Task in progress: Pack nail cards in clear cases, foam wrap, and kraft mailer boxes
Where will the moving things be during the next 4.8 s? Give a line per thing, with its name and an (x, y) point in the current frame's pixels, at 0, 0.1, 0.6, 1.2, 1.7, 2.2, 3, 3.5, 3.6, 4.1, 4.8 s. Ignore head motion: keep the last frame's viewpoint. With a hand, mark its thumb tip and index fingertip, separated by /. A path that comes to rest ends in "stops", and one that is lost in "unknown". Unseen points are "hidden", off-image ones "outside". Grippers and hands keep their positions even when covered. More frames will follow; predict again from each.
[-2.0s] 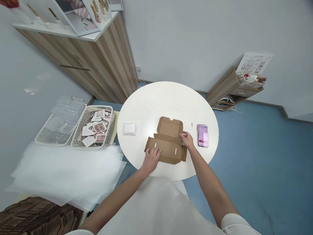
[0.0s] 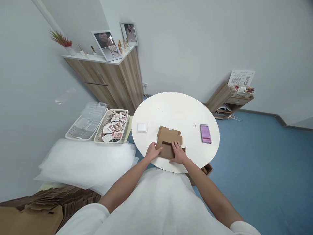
kraft mailer box: (169, 144) (169, 143) (167, 144) (169, 145) (173, 144) (177, 140) (181, 134) stops
white foam-wrapped packet: (142, 128) (142, 128) (142, 128) (142, 128) (142, 128) (142, 128) (142, 128) (142, 128) (142, 128) (145, 129) (182, 142)
left hand: (161, 148)/(157, 146) (160, 148)/(157, 146) (157, 151)/(156, 145) (164, 159)/(160, 140) (171, 161)/(165, 142) (170, 153)/(166, 145) (168, 150)/(163, 143) (140, 134)/(136, 130) (140, 134)/(136, 130) (142, 132)/(143, 130) (177, 145)/(176, 141)
right hand: (170, 162)/(173, 142) (171, 162)/(173, 142) (171, 163)/(172, 143) (183, 151)/(187, 147) (183, 153)/(184, 151) (185, 148)/(186, 146) (193, 147)/(196, 143) (155, 138)/(157, 134) (154, 138)/(156, 135) (149, 131)/(151, 129) (187, 146)/(185, 141)

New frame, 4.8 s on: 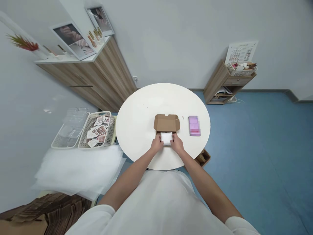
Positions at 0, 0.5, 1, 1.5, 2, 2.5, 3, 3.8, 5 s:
kraft mailer box: (166, 129) (166, 129) (166, 131) (167, 142) (168, 145) (167, 144) (166, 141) (167, 142) (162, 146)
left hand: (162, 142)/(162, 138) (158, 135)/(155, 131) (151, 126)/(157, 127) (149, 138)/(153, 138) (159, 149)/(156, 143) (162, 150)/(159, 143) (157, 143)/(155, 137) (156, 139)/(158, 141) (156, 151)/(150, 146)
right hand: (172, 142)/(171, 137) (178, 134)/(178, 130) (180, 123)/(174, 124) (186, 136)/(180, 134) (181, 146)/(179, 142) (179, 145)/(178, 136) (177, 137)/(177, 143) (178, 137)/(176, 138) (172, 149)/(174, 142)

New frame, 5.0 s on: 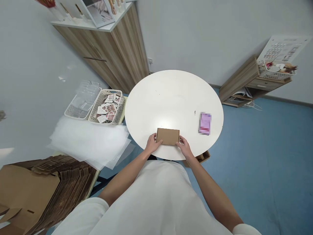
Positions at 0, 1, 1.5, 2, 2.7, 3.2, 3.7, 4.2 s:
kraft mailer box: (168, 136) (166, 138) (219, 165) (217, 163) hidden hidden hidden hidden
left hand: (161, 140)/(156, 134) (158, 134)/(158, 132) (214, 162)/(210, 152) unknown
right hand: (178, 142)/(180, 136) (175, 143)/(178, 139) (230, 177)/(233, 172) (225, 183)/(228, 181) (188, 162)/(187, 157) (136, 161)/(136, 156) (119, 127)/(120, 124) (114, 109)/(112, 106)

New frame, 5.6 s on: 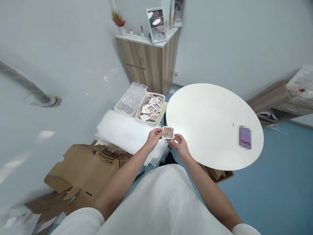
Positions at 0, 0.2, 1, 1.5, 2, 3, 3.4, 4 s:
card of brown press-on nails: (168, 133) (178, 136) (207, 136) (204, 131) (191, 130) (176, 124) (174, 116) (173, 115)
left hand: (164, 131)/(164, 131) (174, 134)/(173, 134) (206, 129)/(205, 130) (200, 128)/(198, 130) (189, 134)/(187, 127) (173, 128)/(174, 123) (171, 120)/(171, 116) (170, 120)/(171, 115)
right hand: (171, 140)/(175, 136) (182, 143)/(183, 140) (213, 131)/(208, 129) (212, 131)/(209, 130) (196, 130)/(196, 128) (177, 127)/(181, 124) (174, 119)/(178, 116) (176, 119)/(178, 117)

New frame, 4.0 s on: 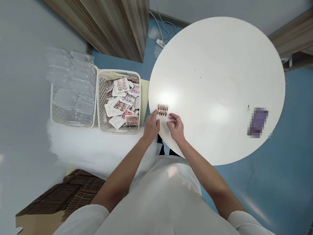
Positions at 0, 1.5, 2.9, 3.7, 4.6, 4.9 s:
clear hinged plastic case: hidden hidden (87, 93) (129, 186) (224, 161) (234, 150)
left hand: (159, 120)/(158, 111) (137, 188)/(130, 171) (85, 99)/(72, 86) (122, 198)/(122, 187) (224, 173)/(215, 156) (232, 156)/(223, 146)
right hand: (168, 122)/(170, 115) (137, 169)/(134, 161) (94, 107)/(86, 85) (132, 193)/(130, 180) (240, 173)/(235, 158) (244, 162)/(241, 153)

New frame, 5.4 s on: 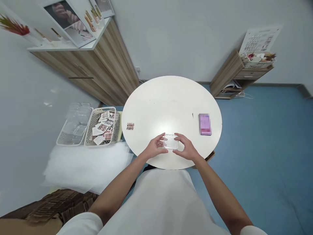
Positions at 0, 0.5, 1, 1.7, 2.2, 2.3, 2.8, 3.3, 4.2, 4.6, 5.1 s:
card of brown press-on nails: (130, 126) (130, 126) (130, 126) (130, 126) (130, 126) (130, 126) (130, 126) (131, 126) (144, 136) (166, 147) (172, 145)
left hand: (169, 149)/(167, 133) (172, 150)/(170, 133) (171, 150)/(166, 135) (169, 152)/(165, 139) (169, 153)/(167, 142) (169, 153)/(166, 142) (138, 145)/(139, 141) (131, 130)/(128, 122) (141, 141)/(141, 129) (161, 152)/(164, 140) (168, 150)/(170, 139)
right hand: (175, 151)/(174, 139) (178, 147)/(179, 137) (178, 136)/(177, 132) (174, 149)/(176, 140) (175, 150)/(176, 142) (175, 150)/(177, 142) (162, 143)/(166, 133) (135, 130)/(137, 121) (147, 141)/(149, 130) (169, 153)/(171, 142) (175, 150)/(176, 140)

